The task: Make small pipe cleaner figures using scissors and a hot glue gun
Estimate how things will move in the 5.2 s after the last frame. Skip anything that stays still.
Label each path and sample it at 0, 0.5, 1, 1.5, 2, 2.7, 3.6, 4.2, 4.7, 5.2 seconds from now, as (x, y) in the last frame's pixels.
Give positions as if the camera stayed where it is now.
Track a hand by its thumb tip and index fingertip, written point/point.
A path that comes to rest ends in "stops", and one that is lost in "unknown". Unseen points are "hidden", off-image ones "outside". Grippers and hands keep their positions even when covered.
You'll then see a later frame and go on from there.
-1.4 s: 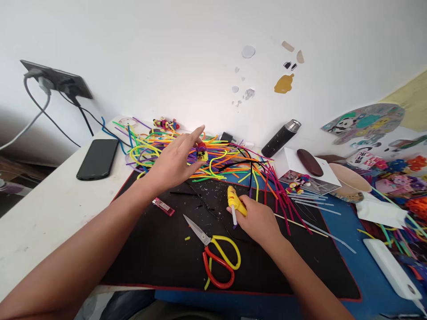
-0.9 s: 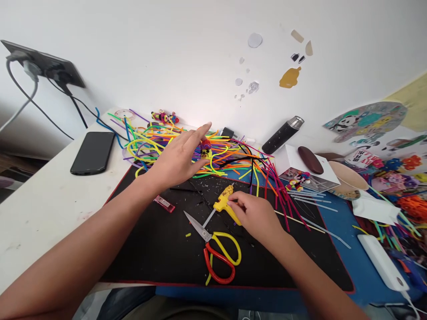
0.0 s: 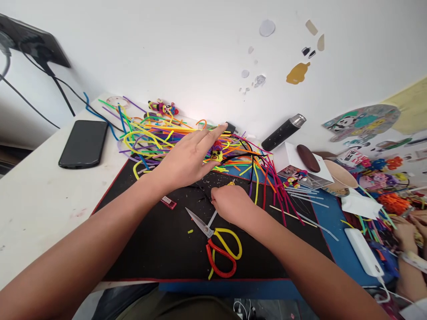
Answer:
small multicolored pipe cleaner figure: (217, 154) (217, 153) (224, 164) (225, 171) (228, 174) (236, 176) (236, 180) stops
short black pipe cleaner piece: hidden hidden (234, 175) (227, 181) (226, 189) (238, 184) hidden hidden hidden hidden
left hand: (216, 158)/(229, 125) (217, 158)/(231, 125) (222, 171)/(235, 137) (220, 179)/(235, 145) (224, 178)/(243, 147) (230, 180)/(253, 152) (232, 180)/(259, 160) (233, 182)/(258, 164) (231, 180)/(258, 160) (233, 183)/(259, 161)
right hand: (216, 200)/(216, 201) (214, 199)/(213, 200) (235, 176)/(235, 181) (227, 182)/(227, 188) (225, 191)/(226, 196) (244, 183)/(240, 190) (239, 183)/(238, 190) (237, 184)/(238, 192) (239, 184)/(233, 194) (244, 180)/(236, 193)

